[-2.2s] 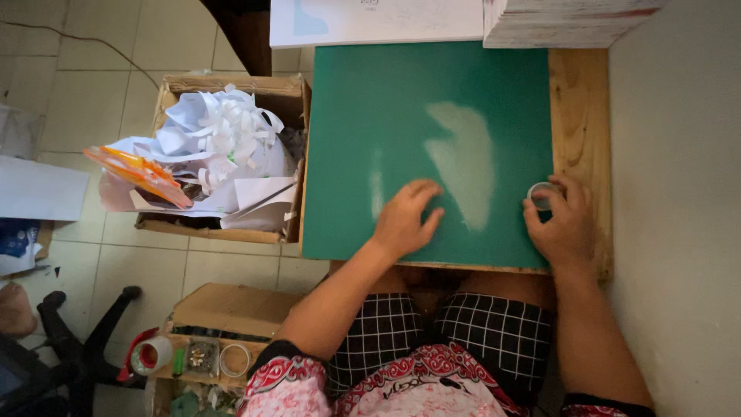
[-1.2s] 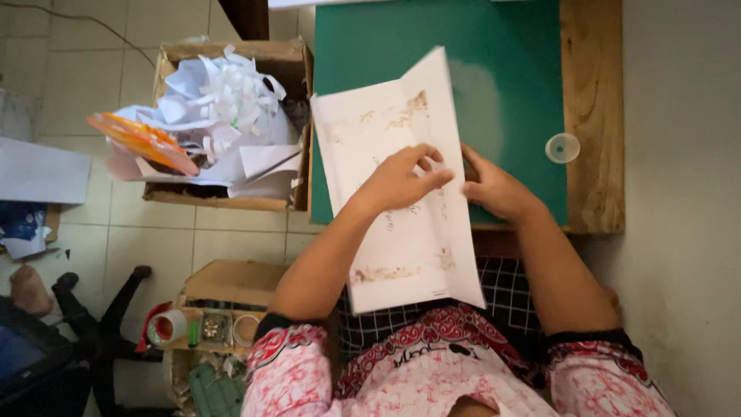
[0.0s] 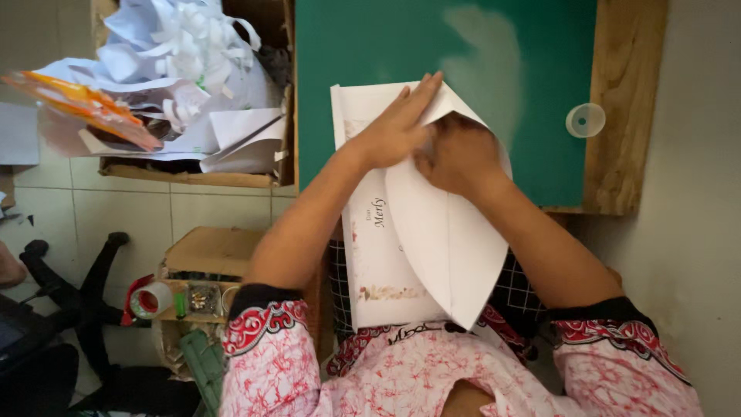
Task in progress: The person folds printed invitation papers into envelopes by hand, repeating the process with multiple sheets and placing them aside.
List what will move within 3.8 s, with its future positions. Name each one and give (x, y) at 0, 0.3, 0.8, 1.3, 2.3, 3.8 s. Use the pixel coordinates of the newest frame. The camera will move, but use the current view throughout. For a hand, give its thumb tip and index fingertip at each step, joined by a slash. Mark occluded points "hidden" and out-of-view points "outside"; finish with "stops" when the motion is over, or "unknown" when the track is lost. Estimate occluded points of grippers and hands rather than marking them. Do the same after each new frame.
white floral invitation paper: (417, 203) (418, 206) (419, 205) (417, 204) (441, 190) (439, 200)
left hand: (428, 131)/(438, 78) (418, 156)/(443, 98) (432, 153)/(440, 101) (440, 129)/(432, 111) (389, 148)/(387, 139) (400, 157)/(417, 96)
right hand: (423, 152)/(435, 130) (455, 192)/(449, 180) (470, 143)/(449, 119) (477, 188)/(478, 141) (524, 169)/(528, 165) (461, 148)/(437, 129)

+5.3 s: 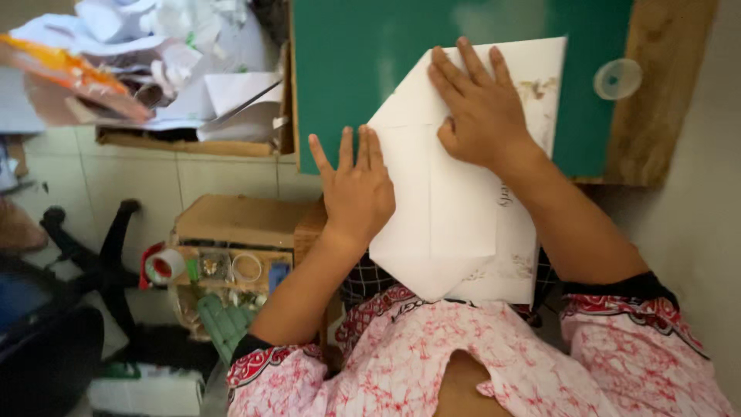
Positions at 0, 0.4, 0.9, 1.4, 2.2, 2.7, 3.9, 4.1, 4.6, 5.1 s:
white floral invitation paper: (461, 174) (465, 172) (442, 82) (438, 80) (437, 58) (453, 39) (460, 72) (465, 74) (403, 92) (452, 143)
left hand: (379, 171)/(364, 131) (427, 145)/(398, 94) (412, 103)/(341, 46) (409, 94)/(336, 40) (397, 129)/(331, 75) (384, 115)/(354, 124) (435, 125)/(349, 92) (363, 126)/(272, 99) (444, 187)/(429, 165) (361, 149)/(357, 134)
right hand: (453, 119)/(436, 68) (536, 138)/(534, 102) (568, 90)/(573, 82) outside (509, 159)/(507, 132) (521, 111)/(541, 118) (502, 115)/(567, 81) (572, 118)/(620, 74) (450, 172)/(448, 158) (529, 133)/(529, 125)

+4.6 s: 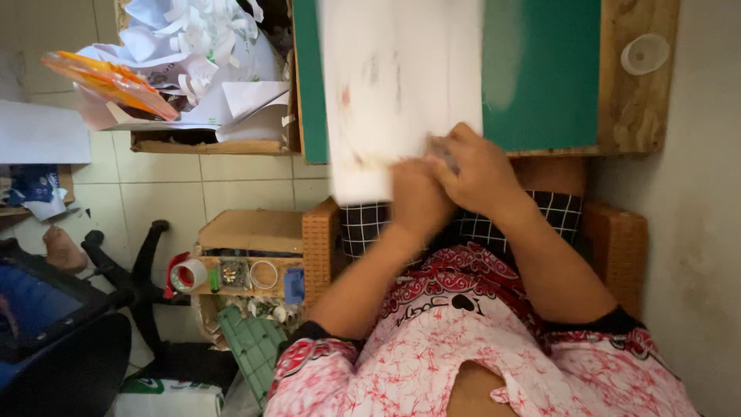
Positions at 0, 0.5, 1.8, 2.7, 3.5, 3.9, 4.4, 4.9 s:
white floral invitation paper: (399, 87) (448, 131) (436, 128) (450, 136) (480, 108) (464, 65) (459, 51) (454, 80)
small round clear plastic lid: (645, 54) (645, 54) (645, 54) (645, 54) hidden hidden (456, 130) outside
left hand: (443, 176)/(428, 155) (362, 141)/(359, 127) (371, 117)/(347, 129) (381, 124)/(306, 95) (408, 128)/(400, 94) (432, 106)/(401, 82) (419, 86)/(400, 15) (417, 85)/(399, 12)
right hand: (447, 156)/(444, 144) (519, 119)/(519, 111) (502, 108)/(523, 112) (499, 110)/(553, 67) (605, 59)/(597, 42) (640, 55)/(641, 19) (455, 152)/(442, 135) (431, 33)/outside

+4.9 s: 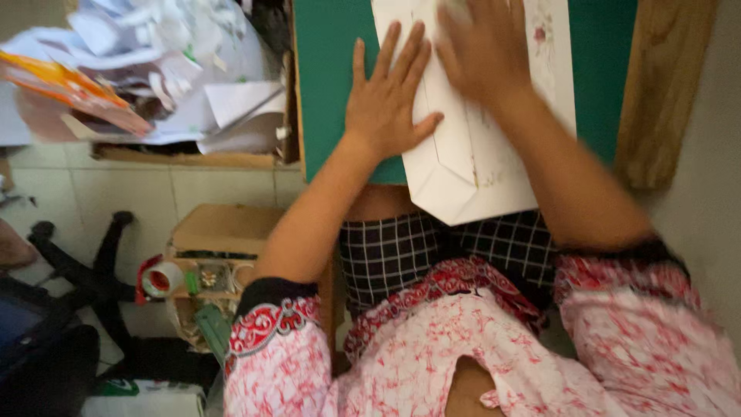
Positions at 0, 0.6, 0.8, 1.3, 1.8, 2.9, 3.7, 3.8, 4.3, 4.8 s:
white floral invitation paper: (477, 110) (494, 74) (492, 71) (495, 86) (457, 155) (447, 168) (409, 171) (404, 166) (402, 171) (396, 177)
small round clear plastic lid: (456, 14) (414, 142) (413, 154) (412, 187) hidden (697, 37) (613, 112) (534, 129) (537, 137) (482, 132)
left hand: (438, 114)/(425, 36) (427, 172)/(374, 93) (435, 183)/(362, 108) (426, 54)/(375, 14) (455, 84)/(420, 17) (462, 101)/(441, 30) (447, 68)/(446, 11) (447, 67)/(446, 6) (433, 67)/(445, 16) (433, 68)/(469, 36)
right hand: (454, 56)/(453, 14) (420, 161)/(405, 146) outside (416, 200)/(403, 177) (610, 55)/(662, 12) (475, 145)/(493, 77) (632, 108)/(626, 115) (517, 152)/(515, 145) (520, 160)/(510, 143) (474, 157)/(466, 150)

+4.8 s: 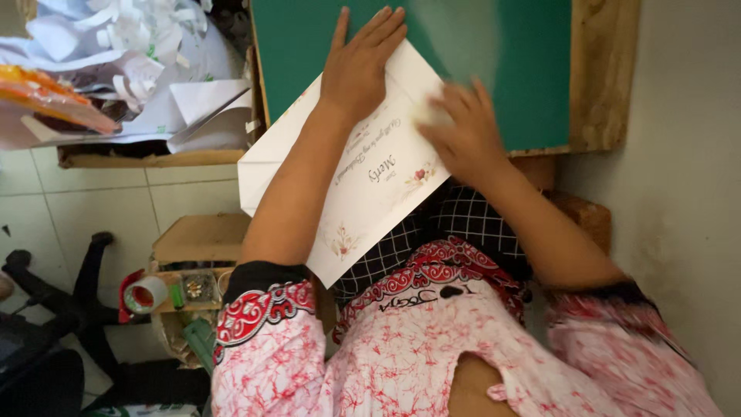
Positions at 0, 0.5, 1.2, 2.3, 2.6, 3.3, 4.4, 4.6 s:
white floral invitation paper: (359, 162) (395, 66) (419, 123) (431, 114) (430, 113) (352, 48) stops
small round clear plastic lid: (435, 114) (577, 60) (578, 48) (578, 48) (578, 48) (531, 69) (474, 20) (473, 136)
left hand: (381, 55)/(410, 23) (360, 82)/(358, 55) (406, 54)/outside (423, 74)/(404, 7) (376, 144)/(327, 117) (442, 81)/(428, 33) (437, 82)/(435, 32) (436, 83)/(440, 37)
right hand: (429, 135)/(420, 129) (564, 76)/(577, 59) (417, 72)/(421, 12) (417, 52)/outside (421, 52)/outside (531, 83)/(519, 75) (457, 28)/(457, 30) (473, 140)/(464, 128)

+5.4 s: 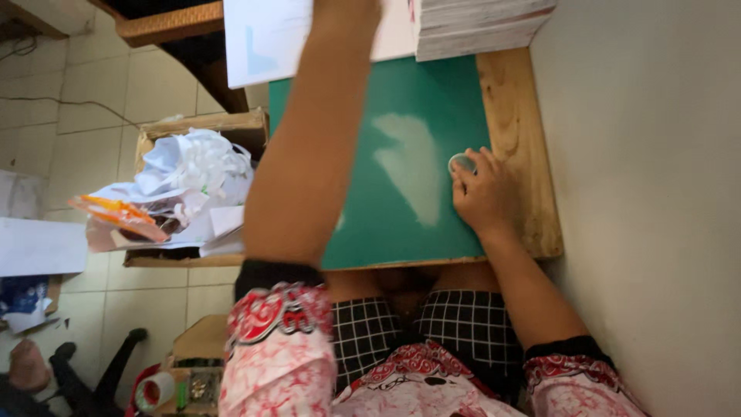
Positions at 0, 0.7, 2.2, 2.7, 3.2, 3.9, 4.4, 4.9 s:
small round clear plastic lid: (462, 166) (462, 167) (401, 202) stops
left hand: (403, 72)/(411, 60) (398, 151)/(394, 162) (388, 206)/(383, 190) stops
right hand: (456, 177)/(454, 165) (455, 181)/(454, 166) (396, 210)/(398, 200) stops

